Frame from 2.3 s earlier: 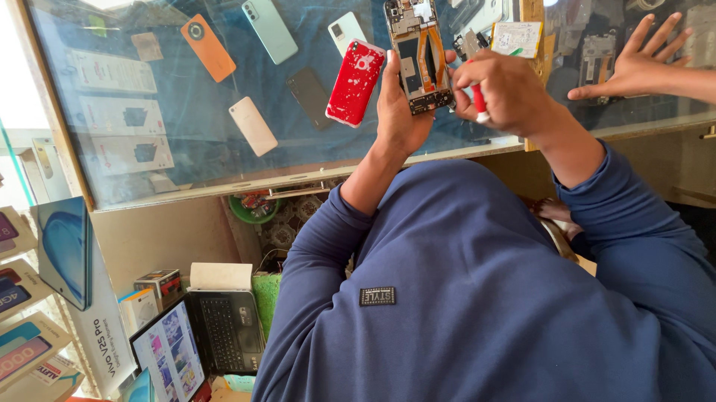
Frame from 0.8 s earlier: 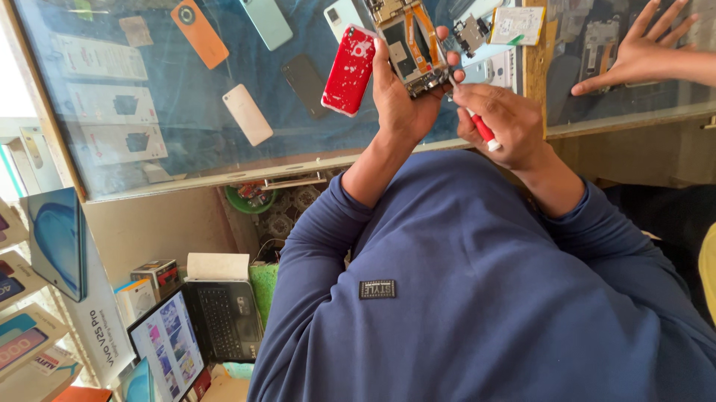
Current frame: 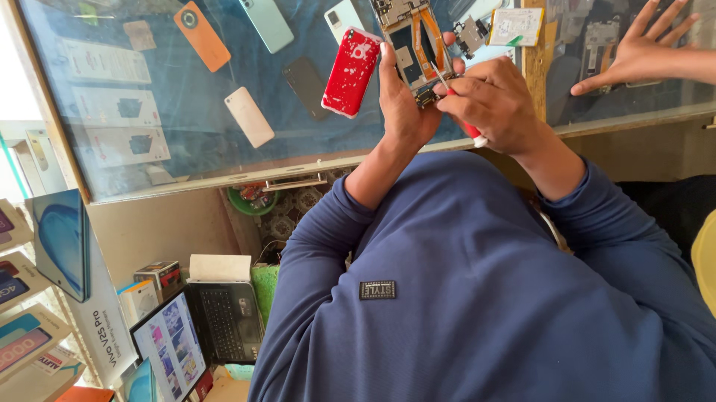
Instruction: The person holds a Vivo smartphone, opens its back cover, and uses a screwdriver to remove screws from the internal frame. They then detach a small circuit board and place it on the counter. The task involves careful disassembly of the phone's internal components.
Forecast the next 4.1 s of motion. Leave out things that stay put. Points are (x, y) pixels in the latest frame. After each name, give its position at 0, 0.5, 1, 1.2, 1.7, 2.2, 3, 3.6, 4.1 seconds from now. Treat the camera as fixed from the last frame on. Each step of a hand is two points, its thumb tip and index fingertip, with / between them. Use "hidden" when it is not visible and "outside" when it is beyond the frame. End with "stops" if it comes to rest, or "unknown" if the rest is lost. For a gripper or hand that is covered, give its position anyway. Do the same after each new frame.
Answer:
opened smartphone with orange flex cables: (415, 47) (414, 47) (414, 53) (420, 54) (437, 57) (435, 57) (434, 60) (431, 56) (429, 51)
red and white screwdriver: (461, 114) (542, 41) (578, 33) (502, 85) (464, 129) (507, 141) (506, 131) (494, 137) (505, 121)
small black circuit board: (428, 96) (485, 47) (519, 33) hidden hidden hidden hidden hidden hidden
left hand: (381, 46)/(430, 26) (372, 49)/(425, 23) (370, 48)/(424, 26) (376, 48)/(434, 29) (388, 50)/(453, 31) (378, 50)/(452, 6) (379, 66)/(448, 31) (372, 59)/(450, 22) (376, 51)/(444, 25)
right hand: (445, 108)/(442, 101) (492, 50)/(523, 34) (529, 34)/(555, 21) (476, 72)/(487, 61) (449, 100)/(448, 92) (505, 141)/(511, 130) (496, 126)/(503, 114) (475, 133)/(488, 119) (483, 116)/(498, 106)

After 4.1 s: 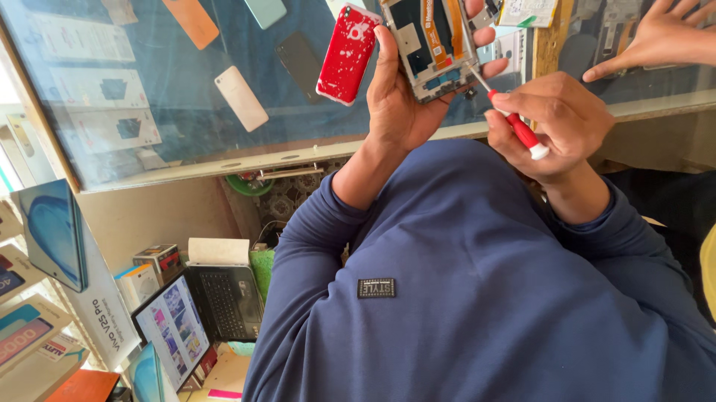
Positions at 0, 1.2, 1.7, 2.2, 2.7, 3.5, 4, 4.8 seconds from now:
red and white screwdriver: (510, 115) (493, 36) (493, 38) (525, 19) (519, 15) (505, 14) (501, 13) outside
left hand: (374, 33)/(449, 4) (429, 29)/(431, 8) (447, 42)/(433, 13) (450, 48)/(433, 14) (455, 56)/(438, 20) (456, 59)/(437, 21) (454, 58)/(435, 18) (449, 63)/(431, 18)
right hand: (487, 108)/(504, 98) (482, 42)/(478, 37) (480, 44)/(477, 41) (509, 28)/(505, 26) (488, 16)/(489, 16) (486, 20)/(492, 14) (481, 18)/(489, 2) (462, 1)/outside

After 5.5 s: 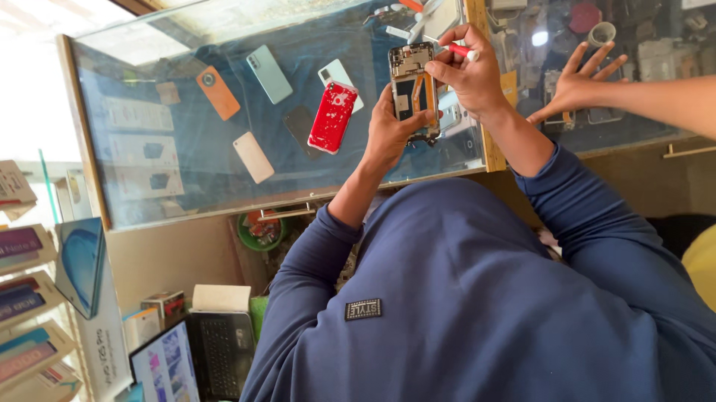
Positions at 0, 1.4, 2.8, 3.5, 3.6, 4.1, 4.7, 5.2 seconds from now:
opened smartphone with orange flex cables: (414, 92) (406, 61) (413, 73) (414, 75) (413, 75) (413, 77) (425, 81) (429, 82)
red and white screwdriver: (453, 48) (462, 93) (466, 94) (465, 95) (469, 95) (471, 99) (468, 50) (472, 43)
left hand: (434, 109)/(419, 79) (423, 74)/(406, 49) (386, 82)/(413, 58) (388, 84)/(412, 57) (384, 82)/(419, 58) (383, 84)/(420, 62) (395, 95)/(416, 70) (396, 95)/(427, 70)
right hand: (426, 60)/(439, 38) (434, 108)/(453, 88) (442, 104)/(457, 89) (443, 108)/(455, 89) (449, 107)/(460, 89) (456, 106)/(461, 94) (438, 98)/(458, 49) (444, 66)/(463, 42)

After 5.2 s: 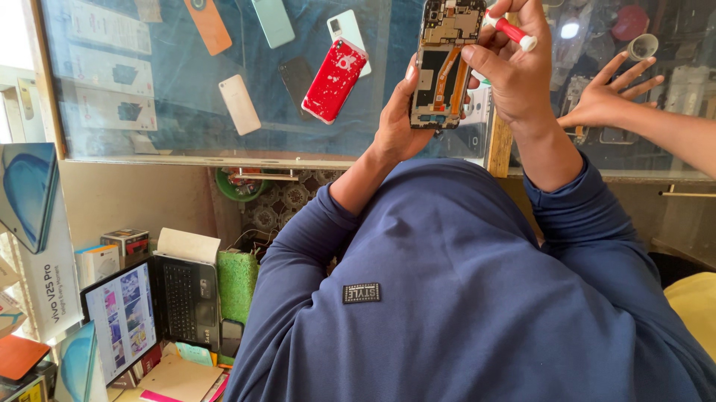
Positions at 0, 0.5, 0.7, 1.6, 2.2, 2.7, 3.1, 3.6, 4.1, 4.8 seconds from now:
opened smartphone with orange flex cables: (446, 63) (449, 65) (450, 66) (453, 66) (455, 66) (449, 64) (431, 53) (423, 39) (389, 40) (380, 60)
red and white screwdriver: (505, 28) (511, 22) (513, 24) (507, 21) (505, 23) (494, 33) (552, 42) (492, 106) (468, 107) (445, 121)
left hand: (407, 70)/(447, 48) (411, 69)/(449, 46) (413, 69)/(452, 50) (416, 69)/(455, 52) (418, 70)/(449, 47) (414, 65)/(449, 50) (396, 54)/(445, 39) (391, 42)/(438, 28) (358, 44)/(391, 18) (349, 52)/(390, 33)
right hand: (468, 48)/(494, 24) (476, 42)/(499, 20) (476, 43)/(498, 19) (477, 38)/(495, 10) (462, 51)/outside (439, 96)/(497, 13) (523, 36)/(547, 7) (468, 111)/(475, 93) (450, 112)/(452, 97) (432, 126)/(436, 110)

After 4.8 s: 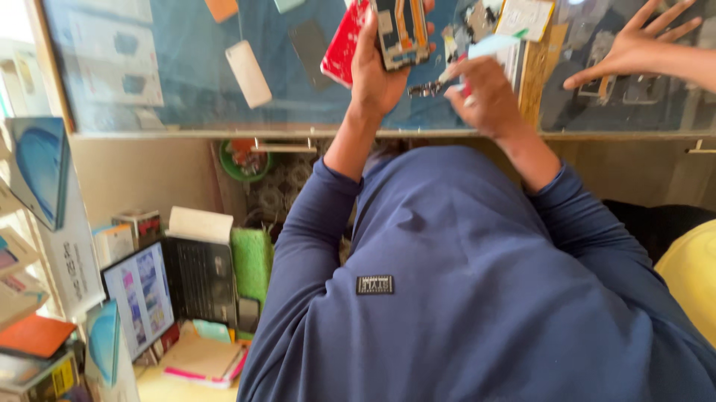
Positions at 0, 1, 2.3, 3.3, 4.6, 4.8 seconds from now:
opened smartphone with orange flex cables: (402, 18) (423, 57) (417, 24) stops
red and white screwdriver: (465, 85) (514, 50) (598, 76) (573, 59) (574, 74) (576, 78)
small black circuit board: (426, 89) (467, 59) (459, 56) (450, 59) (448, 73) (447, 74)
left hand: (369, 10)/outside (420, 67)/(408, 33) (459, 73)/(461, 43) (452, 76)/(453, 52) (450, 90)/(448, 69) (450, 92)/(448, 71)
right hand: (451, 92)/(456, 73) (472, 74)/(505, 51) (589, 91)/(585, 51) (570, 68)/(567, 41) (563, 91)/(562, 61) (565, 92)/(564, 62)

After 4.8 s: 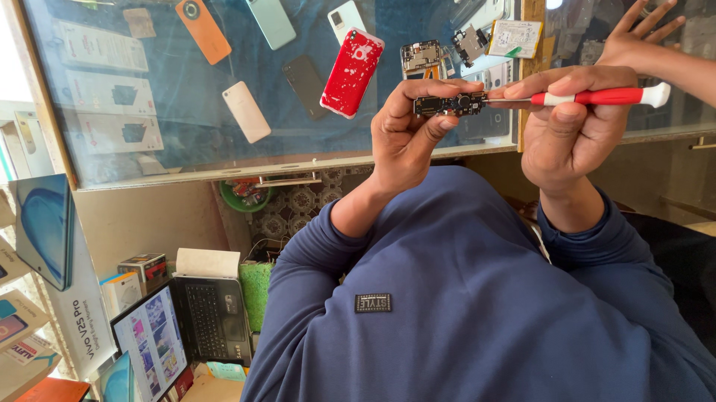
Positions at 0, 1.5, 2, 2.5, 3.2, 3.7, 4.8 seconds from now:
red and white screwdriver: (580, 98) (594, 115) (596, 107) (591, 113) (576, 139) (483, 40) (466, 41)
small black circuit board: (450, 104) (452, 112) (454, 111) (456, 113) (461, 128) (393, 91) (400, 86)
left hand: (453, 118)/(449, 99) (455, 124)/(452, 102) (455, 123)/(453, 102) (460, 117)/(458, 104) (467, 124)/(466, 115) (402, 92)/(399, 83) (411, 85)/(411, 72)
right hand: (571, 112)/(565, 83) (583, 133)/(580, 99) (590, 128)/(584, 93) (583, 138)/(578, 98) (571, 146)/(566, 112) (467, 56)/(484, 55) (351, 160)/(338, 161)

